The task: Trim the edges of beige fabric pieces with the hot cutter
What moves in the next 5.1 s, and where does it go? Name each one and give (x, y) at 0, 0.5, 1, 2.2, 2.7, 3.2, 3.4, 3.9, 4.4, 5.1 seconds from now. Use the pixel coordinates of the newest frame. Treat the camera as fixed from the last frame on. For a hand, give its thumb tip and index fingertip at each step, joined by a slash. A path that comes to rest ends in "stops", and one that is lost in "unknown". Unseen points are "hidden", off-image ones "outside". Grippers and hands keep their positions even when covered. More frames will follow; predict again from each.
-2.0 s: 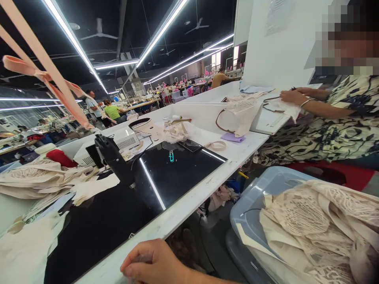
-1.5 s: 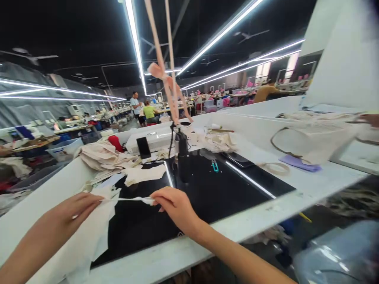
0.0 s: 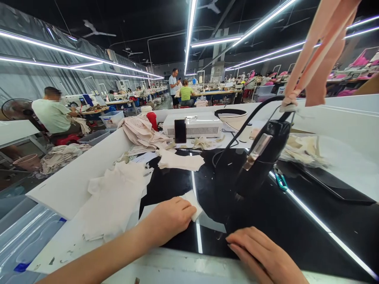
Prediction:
beige fabric piece: (189, 207) (182, 207) (181, 210) (183, 211) (186, 209) (189, 208) (193, 210) (184, 219) stops
black hot cutter: (263, 156) (263, 156) (263, 156) (263, 156) (263, 156) (264, 149) (256, 147) (248, 154) (248, 154) (252, 156)
left hand: (185, 217)/(190, 220) (184, 200)/(186, 207) (186, 204)/(182, 216) (197, 241)/(204, 228) unknown
right hand: (235, 245)/(221, 240) (198, 214)/(196, 200) (210, 202)/(195, 198) (233, 241)/(212, 234) (260, 196)/(288, 174) (225, 163)/(246, 137) (215, 159)/(238, 136) (233, 158)/(241, 153) (240, 160)/(243, 147) (246, 161)/(246, 156)

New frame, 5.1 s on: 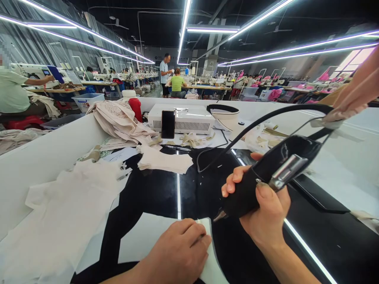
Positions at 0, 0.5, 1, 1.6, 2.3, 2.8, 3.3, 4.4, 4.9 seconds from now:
black hot cutter: (269, 175) (264, 176) (267, 175) (267, 176) (268, 176) (267, 175) (266, 175) (257, 177) (263, 177)
left hand: (205, 244)/(206, 247) (205, 243)/(209, 243) (211, 247)/(208, 242) (211, 246)/(210, 238) stops
right hand: (254, 178)/(250, 167) (249, 179)/(248, 164) (246, 182)/(245, 168) (244, 181)/(243, 168) (244, 182)/(243, 168) (244, 179)/(243, 169) (241, 179)/(242, 170) (234, 181)/(234, 168) (238, 180)/(239, 169)

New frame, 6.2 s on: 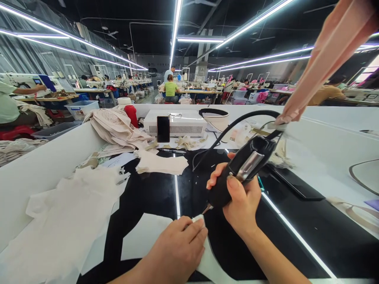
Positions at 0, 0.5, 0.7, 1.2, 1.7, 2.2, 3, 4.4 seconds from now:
black hot cutter: (243, 170) (263, 180) (278, 187) (273, 189) (276, 190) (273, 189) (290, 201) (270, 190)
left hand: (206, 242)/(204, 237) (191, 218)/(193, 209) (215, 251)/(213, 236) (215, 262)/(213, 238) (214, 262)/(211, 237) (215, 260)/(212, 238) (215, 259)/(212, 250) (210, 254)/(206, 249)
right hand: (223, 173)/(226, 166) (231, 186)/(239, 170) (246, 191)/(250, 174) (243, 192)/(247, 175) (247, 196)/(250, 178) (246, 192)/(249, 177) (257, 205)/(259, 187) (238, 192)/(244, 178)

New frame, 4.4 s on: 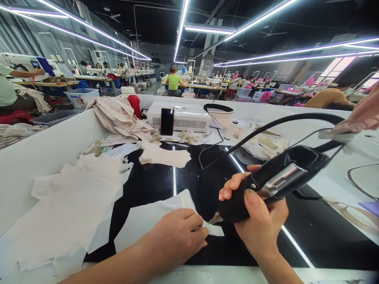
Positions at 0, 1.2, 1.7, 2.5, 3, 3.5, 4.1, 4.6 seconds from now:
beige fabric piece: (161, 216) (159, 213) (160, 213) (181, 229) (174, 228) (174, 230) (174, 231) (173, 233)
black hot cutter: (272, 183) (273, 191) (286, 195) (268, 180) (255, 172) (242, 169) (242, 175) (241, 182)
left hand: (206, 241)/(202, 236) (203, 238)/(203, 235) (201, 235)/(202, 233) (182, 211)/(183, 214) (188, 227)/(195, 212) (188, 230)/(190, 215) (189, 231)/(189, 215) (190, 231)/(195, 215)
right hand: (241, 184)/(247, 172) (240, 190)/(245, 177) (253, 193)/(257, 181) (243, 177)/(251, 175) (234, 174)/(240, 174) (222, 173)/(230, 173) (220, 176)/(228, 176) (217, 182)/(226, 183)

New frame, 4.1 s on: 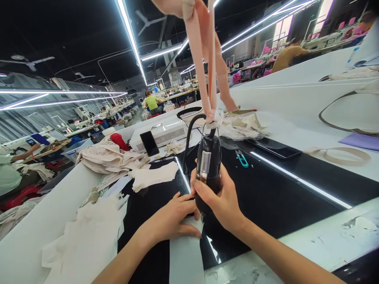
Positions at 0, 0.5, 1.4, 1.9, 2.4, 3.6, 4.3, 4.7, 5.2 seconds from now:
beige fabric piece: (187, 249) (187, 251) (187, 245) (181, 240) (181, 243) (191, 248) (188, 249) (186, 249) (189, 244)
black hot cutter: (208, 170) (206, 177) (212, 172) (214, 180) (229, 185) (197, 161) (200, 165) (206, 165) (206, 170)
left hand: (202, 243)/(196, 225) (202, 242)/(202, 223) (184, 237)/(195, 240) (183, 219)/(193, 216) (189, 221)/(194, 218) (190, 223)/(198, 221) (188, 226)/(197, 226) (190, 226)/(197, 225) (198, 237)/(200, 237)
right hand: (190, 179)/(199, 175) (187, 187)/(197, 183) (192, 182)/(204, 177) (194, 189)/(201, 178) (210, 197)/(212, 178) (181, 170)/(189, 158) (184, 174)/(192, 162) (188, 173)/(195, 161) (188, 179)/(196, 166)

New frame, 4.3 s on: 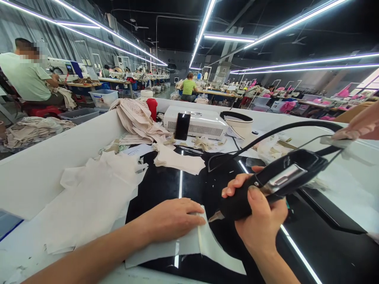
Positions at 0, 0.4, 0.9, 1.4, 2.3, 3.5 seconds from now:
beige fabric piece: (187, 241) (186, 242) (190, 238) (190, 238) (169, 216) (166, 218)
black hot cutter: (272, 184) (285, 188) (281, 194) (277, 195) (307, 215) (253, 194)
left hand: (194, 222)/(203, 227) (199, 224)/(204, 226) (202, 239)/(202, 239) (203, 239)/(200, 240) (207, 238)/(208, 239) (192, 234)/(205, 239)
right hand: (243, 181)/(252, 172) (253, 184)/(262, 174) (254, 191)/(262, 180) (248, 193)/(256, 181) (282, 212)/(284, 195) (235, 193)/(248, 191)

